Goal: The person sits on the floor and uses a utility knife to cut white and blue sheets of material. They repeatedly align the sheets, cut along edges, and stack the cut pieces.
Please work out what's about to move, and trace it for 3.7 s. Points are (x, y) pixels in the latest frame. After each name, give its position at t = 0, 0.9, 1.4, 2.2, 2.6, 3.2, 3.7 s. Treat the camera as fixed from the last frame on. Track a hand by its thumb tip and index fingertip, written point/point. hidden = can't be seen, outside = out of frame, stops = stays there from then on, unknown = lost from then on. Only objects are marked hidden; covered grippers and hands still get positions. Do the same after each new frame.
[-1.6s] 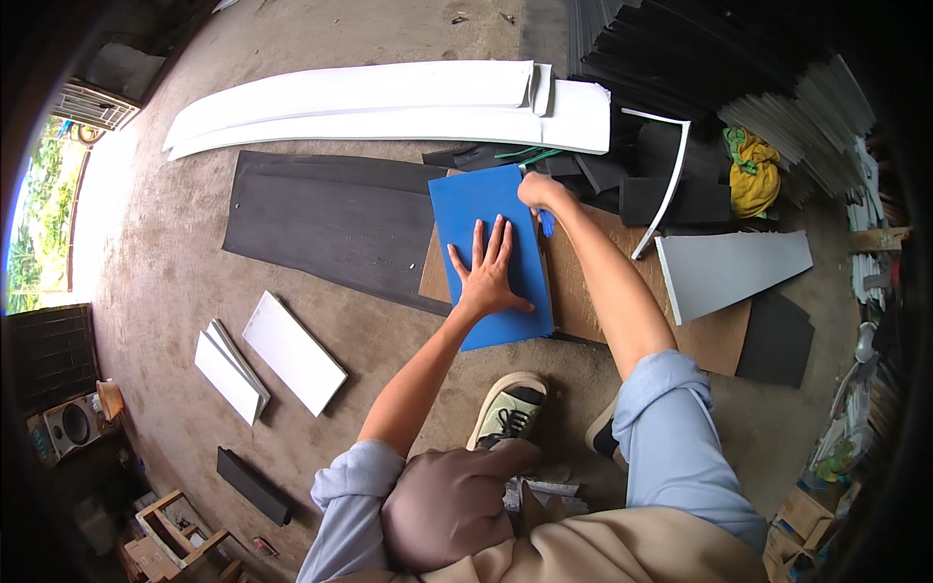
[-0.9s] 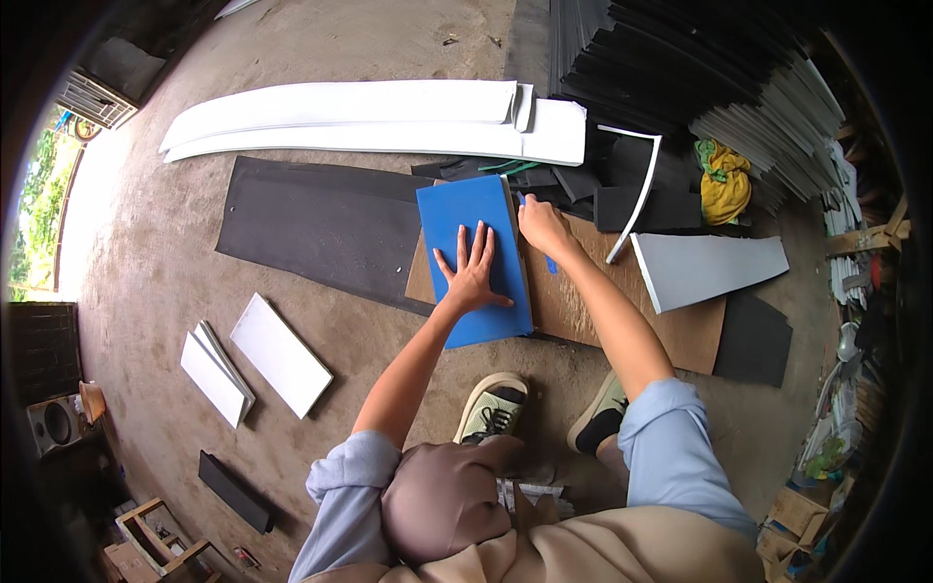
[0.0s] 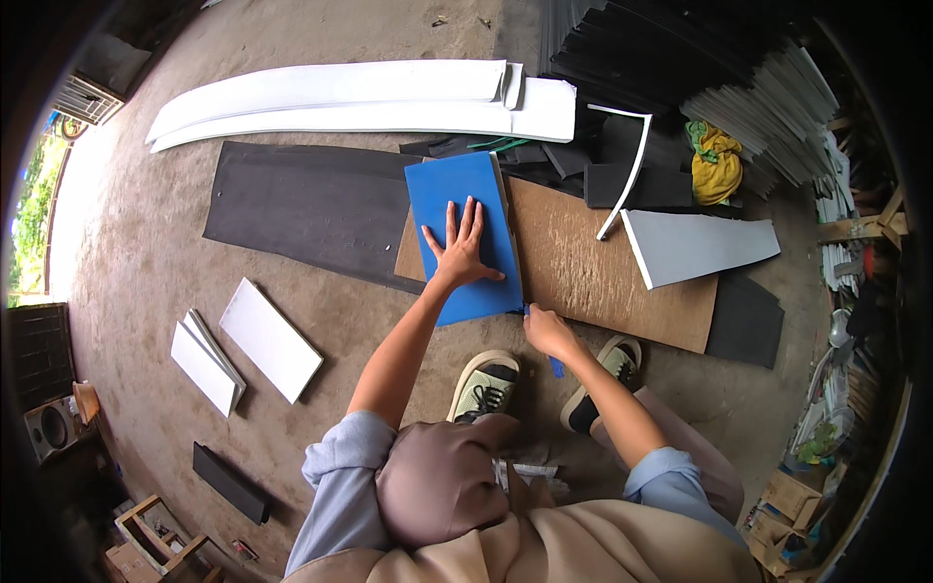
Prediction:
blue rectangular template sheet: (465, 239) (461, 238) (421, 234) (389, 234) stops
blue utility knife: (544, 341) (565, 264) (565, 264) (564, 256) (585, 270) (647, 285) (638, 293)
white rectangular foam piece: hidden (501, 189) (492, 241) (511, 233) (527, 275) (542, 263) (549, 277)
left hand: (498, 284)/(477, 207) (493, 259)/(475, 212) (464, 258)/(446, 212) (472, 213)/(451, 187) (509, 260)/(520, 198) (583, 215)/(594, 189) (604, 230)/(604, 203)
right hand: (530, 314)/(535, 314) (519, 263)/(528, 249) (536, 255)/(533, 251) (563, 271)/(579, 253) (580, 271)/(582, 271) (637, 302)/(637, 288) (630, 312)/(630, 305)

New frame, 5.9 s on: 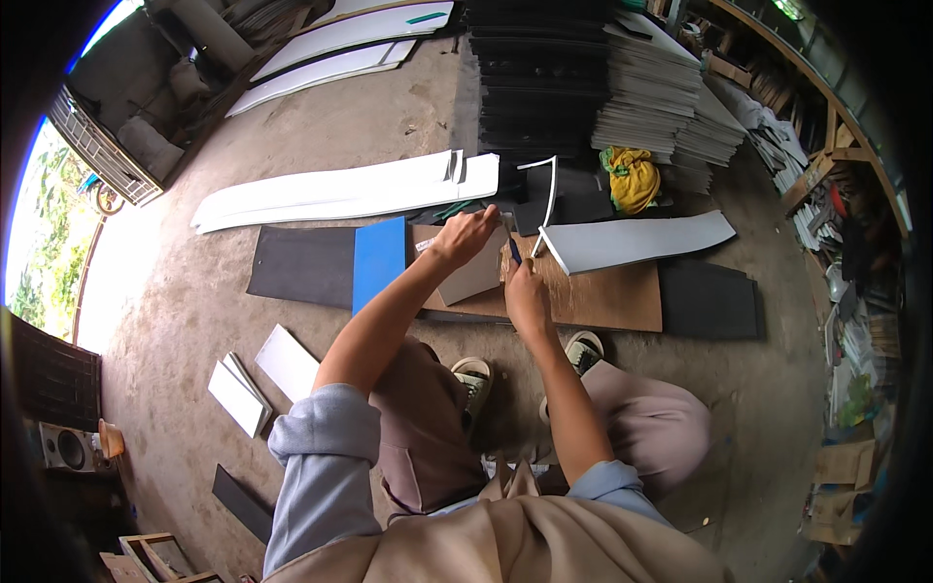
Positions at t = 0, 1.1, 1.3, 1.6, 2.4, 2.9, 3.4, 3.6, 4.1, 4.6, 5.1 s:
blue utility knife: (515, 252) (513, 289) (507, 291) (506, 294) (504, 303) (549, 212) (604, 163) (621, 170) (575, 171) (575, 164) (569, 171)
white rectangular foam piece: (471, 268) (470, 278) (467, 279) (468, 263) (463, 260) (459, 215) (480, 197) (494, 195) (490, 172) (532, 212) (503, 260)
thin white foam strip: hidden (502, 236) (502, 236) (502, 236) (500, 193) (458, 171) (487, 152) (514, 132) (540, 102) (573, 115) (560, 137)
left hand: (498, 225)/(491, 215) (504, 229)/(493, 211) (493, 240)/(487, 212) (495, 239)/(491, 213) (488, 241)/(482, 214) (428, 182)/(410, 158) (410, 160)/(387, 151) (426, 169)/(393, 148) (539, 224)/(527, 161) (538, 203)/(531, 190) (531, 209)/(522, 200)
right hand: (514, 261)/(523, 270) (509, 291)/(521, 293) (504, 296)/(515, 302) (504, 298)/(512, 308) (502, 306)/(509, 316) (529, 226)/(543, 226) (575, 166)/(593, 165) (589, 163)/(608, 167) (542, 170)/(564, 167) (532, 178)/(559, 171) (532, 177)/(555, 175)

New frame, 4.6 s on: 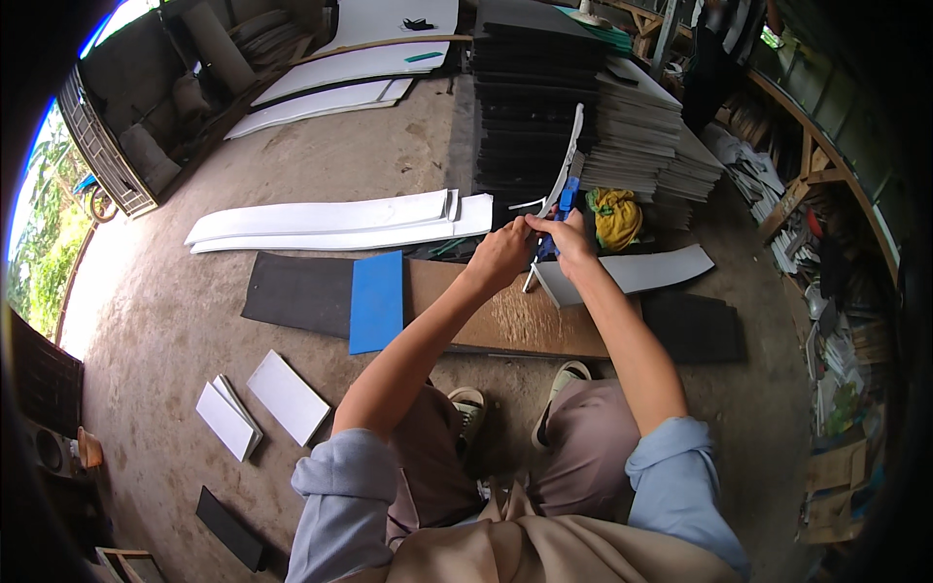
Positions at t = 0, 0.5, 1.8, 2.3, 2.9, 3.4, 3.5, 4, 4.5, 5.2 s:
blue utility knife: (564, 204) (558, 210) (497, 249) (505, 240) (505, 230) (484, 257) (486, 259) (484, 273) (481, 270) (479, 266)
white rectangular foam piece: (525, 248) (498, 291) (490, 321) (499, 302) (504, 299) (445, 290) stops
thin white foam strip: (567, 160) (555, 180) hidden hidden hidden hidden hidden hidden hidden hidden
left hand: (530, 239)/(524, 228) (525, 244)/(516, 237) (448, 211)/(449, 216) (460, 207)/(459, 208) (477, 214)/(470, 213) (467, 248)/(461, 244) stops
right hand: (526, 217)/(549, 210) (526, 215)/(546, 214) (509, 258)/(516, 261) (516, 249)/(524, 249) (515, 241)/(525, 247) (492, 263)/(499, 275) (493, 269)/(499, 279) (485, 278)/(494, 290) (479, 276)/(492, 286) (476, 272)/(489, 286)

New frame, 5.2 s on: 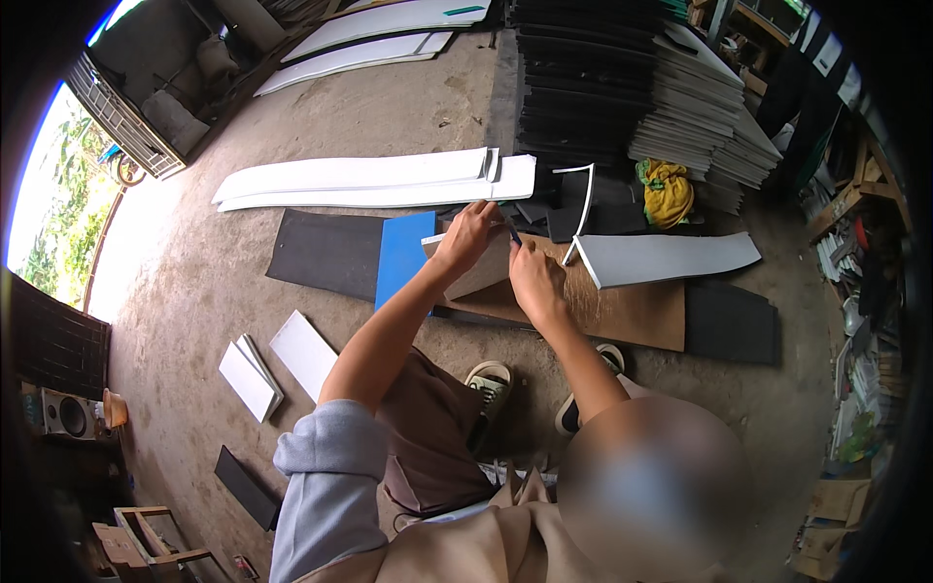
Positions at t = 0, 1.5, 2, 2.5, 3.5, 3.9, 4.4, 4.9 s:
blue utility knife: (516, 239) (528, 272) (522, 298) stops
white rectangular foam piece: (478, 265) (446, 232) (409, 228) (496, 211) (358, 316) (306, 364) (299, 351) (299, 351)
left hand: (500, 224)/(493, 211) (424, 202)/(412, 196) (375, 201)/(366, 203) (538, 259)/(537, 249) (374, 371)/(360, 361) (328, 404)/(316, 402) (346, 351)/(314, 342) (416, 333)/(403, 301)
right hand: (512, 245)/(525, 261) (528, 279)/(542, 280) (524, 257)/(536, 251) (538, 217)/(550, 203) (411, 339)/(406, 308) (359, 376)/(350, 358) (396, 305)/(391, 303) (524, 300)/(532, 270)

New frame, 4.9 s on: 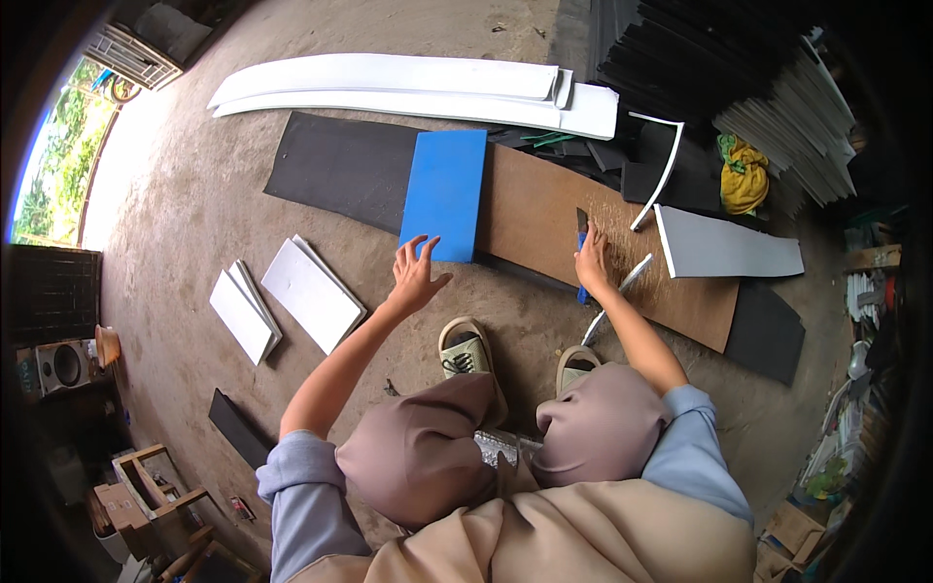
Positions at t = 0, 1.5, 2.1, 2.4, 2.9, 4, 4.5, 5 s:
blue rectangular template sheet: (443, 195) (443, 195) (443, 195) (443, 195) (443, 195) (480, 166) (565, 225) (555, 228)
blue utility knife: (582, 254) (693, 278) (701, 285) (798, 260) (718, 204) (635, 245) (656, 253) (644, 249)
long white foam sheet: (727, 248) (710, 250) (660, 201) (652, 103) (632, 245) (623, 249) (656, 257) (656, 257)
left hand: (448, 278)/(436, 238) (615, 193)/(595, 189) (517, 158)/(502, 147) (483, 108)/(488, 95) (492, 206)/(482, 188) (419, 216)/(409, 207) (497, 218)/(494, 200) (482, 223)/(483, 203)
right hand: (575, 254)/(592, 222) (678, 268)/(687, 270) (681, 263)/(683, 264) (776, 223)/(777, 223) (698, 192)/(707, 194) (622, 237)/(630, 239) (643, 249)/(651, 251) (626, 253)/(638, 252)

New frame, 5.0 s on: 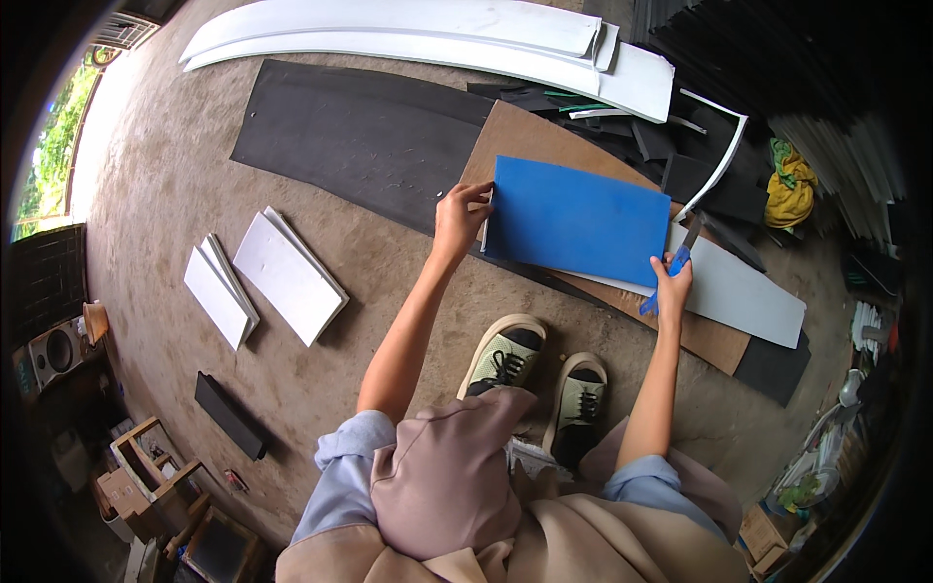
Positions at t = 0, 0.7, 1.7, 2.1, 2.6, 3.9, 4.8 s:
blue utility knife: (676, 262) (676, 267) (693, 273) (665, 277) (657, 242) (648, 270) (655, 287)
left hand: (489, 209)/(492, 183) (490, 212)/(490, 181) (571, 248)/(587, 197) (622, 293)/(644, 230) (616, 289)/(642, 227) (615, 288)/(640, 223) (615, 286)/(638, 218)
right hand: (653, 257)/(667, 257) (652, 262)/(666, 258) (692, 261)/(683, 272) (665, 272)/(669, 264) (658, 234)/(661, 237) (649, 223)/(647, 231) (655, 270)/(654, 278)

